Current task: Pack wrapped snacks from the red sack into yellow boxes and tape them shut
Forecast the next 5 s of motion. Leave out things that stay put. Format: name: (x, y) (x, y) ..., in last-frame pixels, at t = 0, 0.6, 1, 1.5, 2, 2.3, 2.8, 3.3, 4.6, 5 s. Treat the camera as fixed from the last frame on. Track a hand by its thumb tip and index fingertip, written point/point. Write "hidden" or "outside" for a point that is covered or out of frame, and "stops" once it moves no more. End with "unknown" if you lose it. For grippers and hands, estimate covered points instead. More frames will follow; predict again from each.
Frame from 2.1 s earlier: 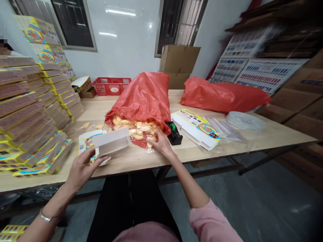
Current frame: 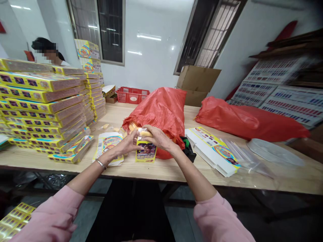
yellow printed snack box: (146, 148) (148, 148) (139, 146) (133, 147) (144, 145) (148, 146) (145, 144) (147, 145) stops
bunch of wrapped yellow snacks: hidden hidden hidden (157, 135) (163, 128) (153, 135) hidden hidden hidden hidden
wrapped yellow snack: hidden hidden hidden hidden hidden hidden (161, 139) (155, 126) hidden hidden
left hand: (145, 149)/(141, 138) (145, 145)/(139, 138) (137, 141)/(129, 134) (130, 146)/(120, 138) (142, 142)/(135, 135) (147, 142)/(143, 132) (141, 139)/(141, 136) (144, 141)/(143, 135) stops
right hand: (143, 139)/(141, 129) (152, 137)/(149, 136) (160, 134)/(157, 135) (162, 135)/(160, 134) (171, 125)/(168, 123) (154, 133)/(152, 135) (163, 133)/(161, 130) (156, 125)/(156, 124) (145, 141)/(143, 142) (137, 143)/(142, 144)

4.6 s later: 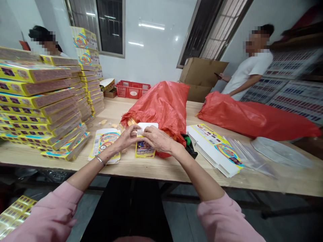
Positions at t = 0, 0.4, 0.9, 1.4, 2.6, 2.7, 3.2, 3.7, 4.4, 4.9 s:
yellow printed snack box: (145, 146) (146, 146) (146, 145) (147, 145) (147, 152) (148, 152) (144, 158) (149, 152) (149, 153) (153, 148)
left hand: (143, 140)/(140, 131) (143, 141)/(139, 132) (142, 141)/(136, 132) (141, 139)/(139, 137) (146, 139)/(146, 137) (145, 140)/(145, 138) (145, 138)/(147, 139) (147, 140)/(151, 138) (148, 146)/(152, 140) (151, 143)/(152, 138)
right hand: (142, 140)/(141, 140) (135, 141)/(139, 142) (155, 141)/(157, 135) (157, 138)/(156, 141) (157, 138)/(157, 136) (156, 140)/(155, 138) (154, 141)/(151, 137) (158, 142)/(155, 141) (159, 146)/(154, 141) (196, 146)/(197, 148)

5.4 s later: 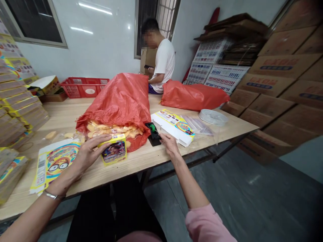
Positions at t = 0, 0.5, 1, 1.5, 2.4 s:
yellow printed snack box: (114, 149) (114, 151) (110, 153) (111, 154) (75, 142)
piece of clear tape: (159, 136) (140, 146) (113, 145) hidden hidden
left hand: (110, 145)/(112, 139) (110, 147)/(112, 140) (109, 148)/(111, 137) (113, 149)/(116, 143) (63, 151)/(71, 135)
right hand: (160, 134)/(158, 135) (140, 147)/(139, 150) (111, 143)/(115, 153) (112, 148)/(112, 151) (105, 201)/(107, 193)

